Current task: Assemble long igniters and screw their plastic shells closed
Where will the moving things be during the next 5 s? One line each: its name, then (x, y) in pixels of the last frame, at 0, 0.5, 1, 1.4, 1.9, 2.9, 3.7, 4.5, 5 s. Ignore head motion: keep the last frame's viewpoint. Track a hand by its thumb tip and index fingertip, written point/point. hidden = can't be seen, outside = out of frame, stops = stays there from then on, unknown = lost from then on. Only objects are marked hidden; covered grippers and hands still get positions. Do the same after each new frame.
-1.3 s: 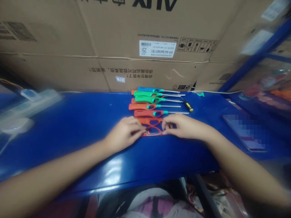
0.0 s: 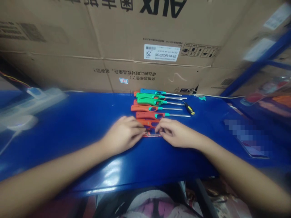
left hand: (145, 134)/(146, 133) (143, 137)/(146, 133) (147, 138)/(150, 134) (147, 137)/(150, 136) (146, 137)/(147, 137) (147, 139)/(148, 140) stops
right hand: (162, 134)/(156, 135) (158, 137)/(158, 136) (156, 136)/(155, 136) (157, 135)/(156, 134) (156, 144)/(157, 137) (158, 136)/(158, 137) (158, 137)/(157, 140) (158, 135)/(157, 137) (156, 134)/(158, 137)

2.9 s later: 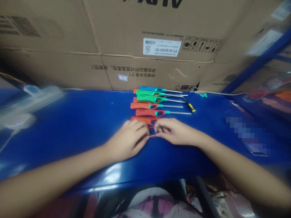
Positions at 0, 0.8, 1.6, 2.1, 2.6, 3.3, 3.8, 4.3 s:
left hand: (147, 137)/(148, 138) (148, 137)/(149, 137) (148, 136)/(149, 137) (149, 136)/(149, 137) (147, 136)/(150, 136) (147, 134)/(149, 130) (148, 135)/(150, 131) (148, 135)/(150, 132)
right hand: (158, 135)/(158, 135) (159, 135)/(158, 138) (158, 133)/(158, 135) (156, 133)/(158, 135) (159, 131)/(158, 134) (162, 128)/(161, 131) (160, 130)/(166, 132) (158, 128)/(161, 132)

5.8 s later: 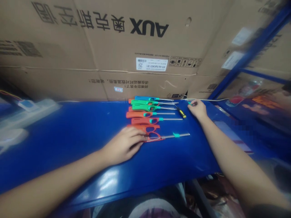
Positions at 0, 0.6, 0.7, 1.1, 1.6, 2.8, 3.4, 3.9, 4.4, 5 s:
green plastic trigger: (191, 104) (168, 116) (166, 124) (163, 127) (159, 133) (162, 127) (162, 129) (171, 131) (171, 130) (169, 128)
right hand: (189, 106)/(191, 105) (170, 114)/(174, 112) (167, 123)/(170, 119) (162, 124)/(163, 125) (160, 139)/(160, 140) (165, 130)/(169, 129) (166, 128)/(168, 130) (167, 123)/(174, 126) (168, 130)/(169, 131) (174, 131)/(176, 131)

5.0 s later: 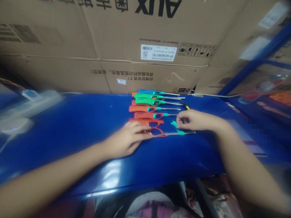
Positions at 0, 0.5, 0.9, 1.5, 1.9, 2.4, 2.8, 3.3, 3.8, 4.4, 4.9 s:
green plastic trigger: (174, 124) (158, 131) (155, 133) stops
left hand: (141, 139)/(154, 137) (142, 140)/(154, 138) (143, 139)/(154, 139) (144, 140)/(150, 134) (144, 139)/(151, 133) (145, 140)/(152, 131) (145, 140)/(154, 133) stops
right hand: (178, 127)/(181, 127) (164, 131)/(165, 133) (163, 133)/(161, 136) (160, 136)/(160, 139) (160, 135)/(160, 138) (161, 135)/(160, 139) (160, 135)/(160, 137) (160, 135)/(162, 138) (159, 139)/(156, 138) (161, 136)/(160, 136) (161, 135)/(161, 135)

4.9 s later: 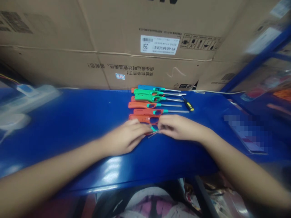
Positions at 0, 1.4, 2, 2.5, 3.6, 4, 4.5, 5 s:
clear gas cartridge: (200, 92) (200, 92) (200, 92) (200, 92) (170, 95) (149, 128) (144, 131) (142, 133)
left hand: (144, 137)/(153, 132) (142, 137)/(154, 134) (143, 137)/(152, 134) (143, 137)/(153, 135) (143, 128)/(149, 122) (148, 136)/(151, 126) (143, 135)/(148, 130) (144, 138)/(147, 130)
right hand: (161, 132)/(161, 132) (164, 130)/(162, 130) (171, 110)/(169, 109) (197, 97)/(198, 91) (166, 99)/(166, 100) (145, 137)/(145, 129) (149, 128)/(146, 123) (148, 132)/(148, 132)

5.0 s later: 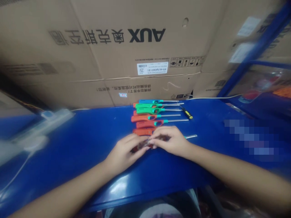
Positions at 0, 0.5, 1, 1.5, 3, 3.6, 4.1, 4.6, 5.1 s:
clear gas cartridge: (144, 144) (145, 143) (140, 136) (140, 139) (139, 139) (140, 140) (140, 139) (140, 140) (141, 142)
left hand: (147, 149)/(150, 141) (146, 147)/(151, 141) (144, 139)/(145, 134) (144, 140)/(147, 135) (144, 141)/(147, 136) (145, 141)/(147, 137) (145, 142)/(147, 137) stops
right hand: (150, 143)/(150, 143) (149, 139)/(151, 145) (157, 149)/(154, 148) (155, 142)/(156, 143) (150, 137)/(154, 140) (150, 138)/(154, 139) (150, 139)/(154, 140) stops

